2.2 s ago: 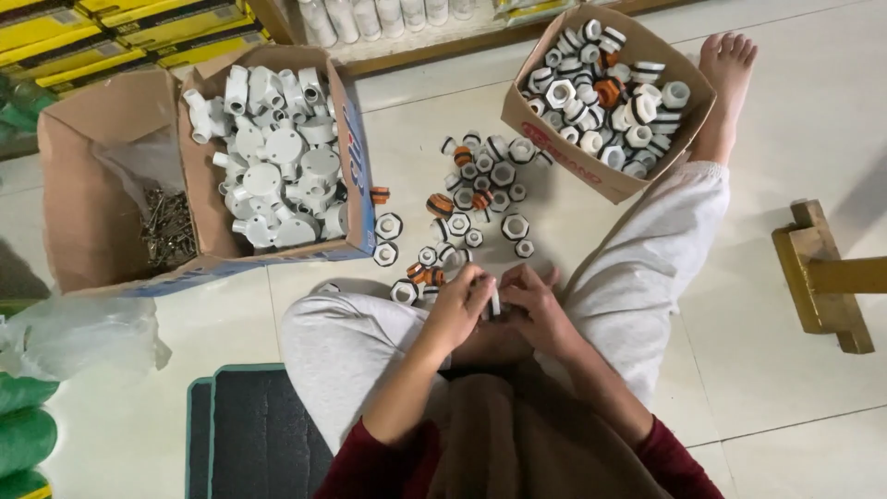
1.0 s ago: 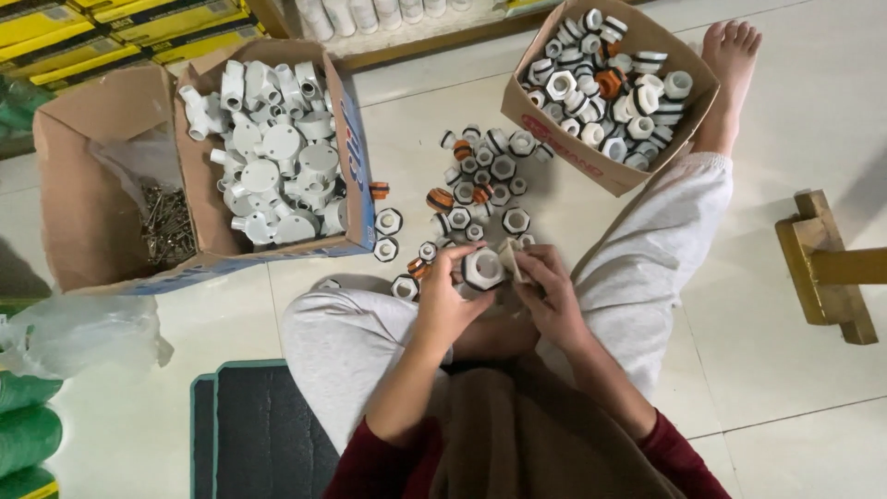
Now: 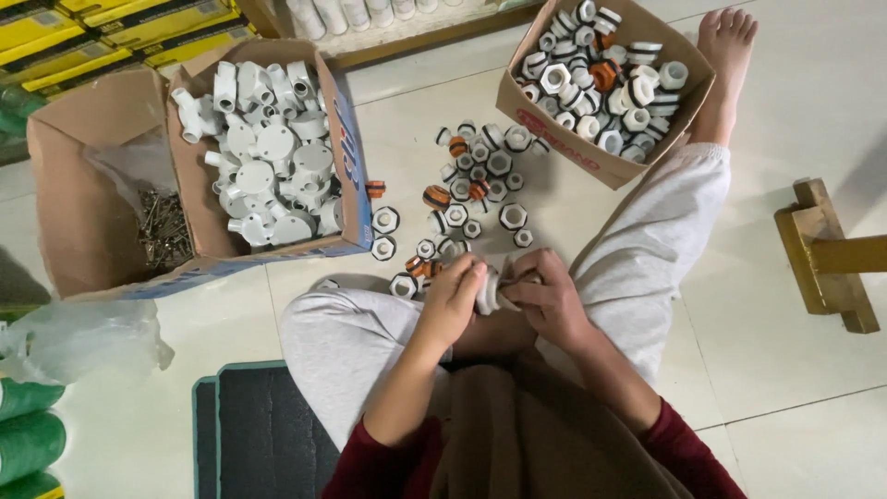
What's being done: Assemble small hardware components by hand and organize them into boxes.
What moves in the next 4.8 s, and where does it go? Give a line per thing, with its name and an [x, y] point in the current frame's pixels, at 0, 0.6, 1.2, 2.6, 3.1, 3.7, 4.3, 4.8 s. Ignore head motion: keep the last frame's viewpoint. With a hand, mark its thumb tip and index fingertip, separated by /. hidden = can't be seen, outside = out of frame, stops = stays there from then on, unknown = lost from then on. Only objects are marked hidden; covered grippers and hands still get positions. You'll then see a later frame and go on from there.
large white hex fitting with black ring: [488, 288] [486, 294] [471, 253] [491, 264] [492, 257] [473, 259] [495, 273] [494, 270]
beige wiping cloth: [516, 291] [507, 279] [500, 308] [506, 249] [499, 319] [507, 260] [513, 252] [517, 260]
left hand: [480, 264]/[487, 279] [480, 259]/[484, 288] [490, 262]/[467, 225] [494, 278]/[485, 239] [508, 277]/[477, 234] [503, 274]/[463, 238] [507, 308]/[477, 245] [478, 283]/[479, 248]
right hand: [509, 282]/[505, 300] [512, 268]/[495, 278] [500, 295]/[497, 295] [521, 253]/[503, 247] [510, 262]/[493, 275] [506, 277]/[505, 248] [524, 258]/[510, 241] [528, 266]/[514, 247]

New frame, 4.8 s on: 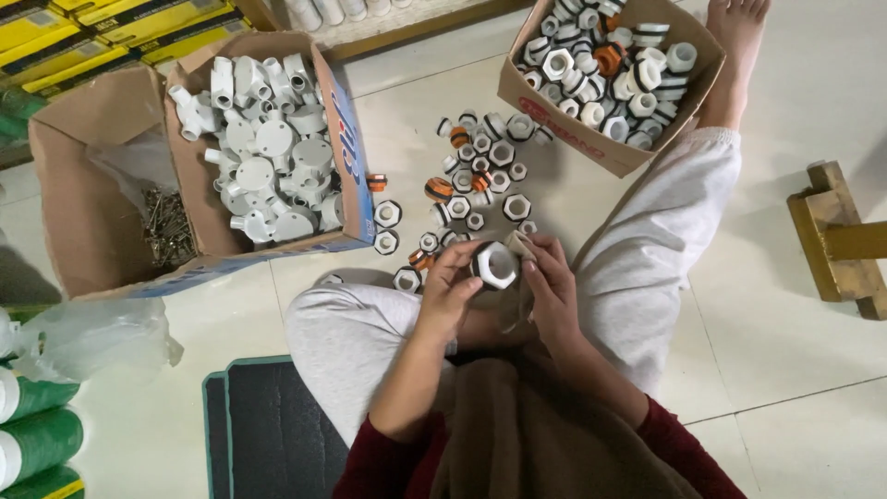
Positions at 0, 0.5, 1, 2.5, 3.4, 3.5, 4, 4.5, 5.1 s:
large white hex fitting with black ring: [496, 265] [487, 291] [476, 273] [489, 274] [552, 221] [571, 191] [590, 131] [610, 72] [610, 72]
beige wiping cloth: [520, 255] [495, 287] [509, 270] [531, 319] [561, 282] [574, 255] [604, 106] [549, 267] [519, 306]
small white hex fitting with black ring: [528, 229] [528, 229] [528, 229] [528, 229] [528, 229] [528, 229] [528, 229] [507, 242] [481, 258]
medium white hex fitting with black ring: [517, 208] [517, 208] [517, 208] [517, 208] [517, 208] [517, 208] [517, 208] [517, 208] [483, 237]
left hand: [480, 279]/[481, 242] [482, 271]/[506, 272] [466, 260]/[475, 254] [509, 303]/[498, 252] [569, 223]/[542, 197] [588, 193]/[562, 170] [585, 74]/[591, 61] [519, 253]/[527, 241] [485, 270]/[490, 246]
right hand: [530, 261]/[516, 242] [507, 300]/[493, 296] [505, 275]/[496, 276] [532, 279]/[512, 263] [576, 222]/[571, 211] [600, 185]/[598, 189] [637, 55]/[618, 63] [554, 237]/[547, 240] [527, 279]/[531, 272]

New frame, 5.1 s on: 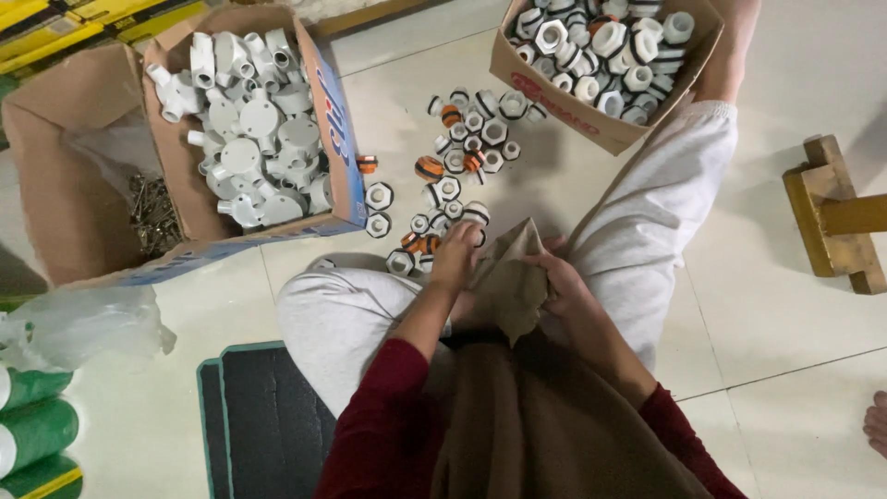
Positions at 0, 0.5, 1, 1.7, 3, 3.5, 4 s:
beige wiping cloth: [513, 284] [499, 274] [523, 261] [504, 265] [527, 262] [504, 237] [497, 241]
left hand: [479, 249]/[482, 224] [502, 261]/[483, 237] [492, 257]/[475, 223] [476, 241]/[475, 253] [449, 229]/[454, 234] [471, 241]/[472, 241] [492, 251]/[484, 239]
right hand: [520, 256]/[525, 250] [504, 236]/[504, 223] [521, 248]/[514, 244] [496, 272]/[490, 242] [533, 262]/[518, 253] [507, 263]/[484, 256] [519, 221]/[500, 241]

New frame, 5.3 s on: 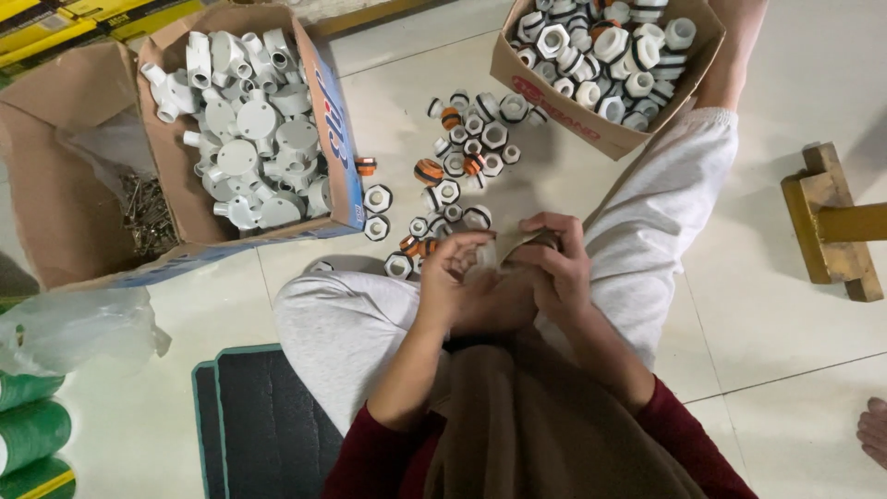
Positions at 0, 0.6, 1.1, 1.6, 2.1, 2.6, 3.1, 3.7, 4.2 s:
beige wiping cloth: [521, 249] [519, 247] [525, 253] [523, 248] [514, 239] [517, 263] [508, 257] [513, 261] [521, 300]
small white hex fitting with black ring: [485, 255] [495, 260] [499, 246] [504, 260] [492, 253] [486, 250] [480, 248] [487, 250] [494, 247]
left hand: [495, 270]/[482, 233] [511, 286]/[487, 244] [492, 266]/[492, 224] [491, 268]/[502, 236] [496, 270]/[488, 238] [487, 263]/[477, 235] [482, 259]/[477, 232] [492, 263]/[484, 237] [499, 261]/[501, 255]
right hand: [528, 248]/[509, 255] [540, 242]/[520, 255] [547, 254]/[527, 255] [539, 248]/[521, 240] [536, 237]/[505, 247] [511, 249]/[501, 239] [520, 245]/[501, 253] [515, 248]/[501, 237] [523, 240]/[500, 244]

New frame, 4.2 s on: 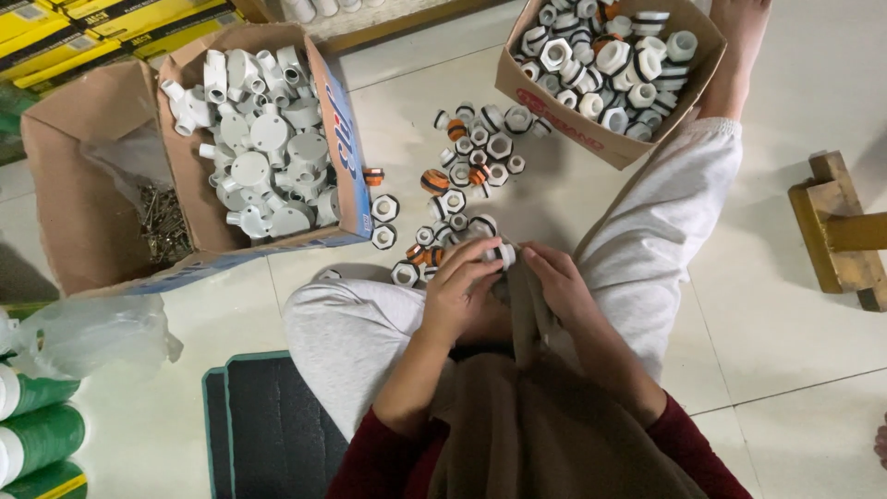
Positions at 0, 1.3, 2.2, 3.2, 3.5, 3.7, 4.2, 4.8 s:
beige wiping cloth: [527, 308] [541, 316] [542, 268] [531, 320] [555, 261] [553, 265] [525, 310] [540, 277]
small white hex fitting with black ring: [499, 255] [497, 276] [482, 268] [488, 271] [479, 278] [476, 276] [464, 248] [539, 223]
left hand: [504, 268]/[506, 263] [508, 292]/[500, 257] [506, 277]/[488, 249] [511, 289]/[505, 259] [484, 260]/[484, 266] [476, 258]/[477, 272] [464, 250]/[467, 228] [534, 241]/[528, 197]
right hand: [528, 248]/[506, 252] [515, 271]/[516, 273] [521, 269]/[522, 255] [505, 277]/[509, 273] [491, 282]/[491, 281] [490, 280]/[486, 276] [510, 277]/[502, 269] [529, 218]/[545, 208]

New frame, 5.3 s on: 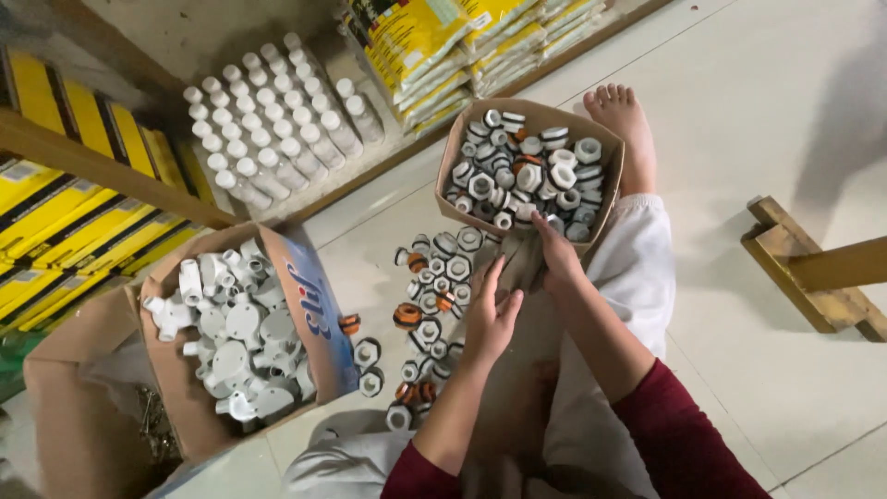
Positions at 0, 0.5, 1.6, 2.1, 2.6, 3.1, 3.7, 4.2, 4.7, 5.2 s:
beige wiping cloth: [516, 263] [517, 259] [473, 422] [483, 404] [480, 409] [454, 386] [479, 400] [479, 405] [466, 436] [492, 435]
orange fitting with black ring: [407, 394] [407, 394] [407, 394] [411, 388] [415, 382] [447, 398] [451, 431] [456, 428] [448, 434] [446, 432]
left hand: [520, 291]/[504, 254] [509, 283]/[497, 251] [454, 410]/[448, 400] [409, 389]/[391, 376] [423, 387]/[410, 384] [465, 405]/[438, 381] [474, 437]/[444, 407] [473, 434]/[444, 410] [471, 434]/[458, 414] [443, 445]/[441, 414]
right hand: [533, 207]/[531, 222] [509, 244]/[530, 227] [453, 401]/[473, 364] [477, 368]/[486, 349] [466, 383]/[466, 363] [459, 392]/[440, 368] [479, 404]/[475, 387] [476, 404]/[475, 395] [466, 440]/[469, 426] [502, 418]/[485, 424]

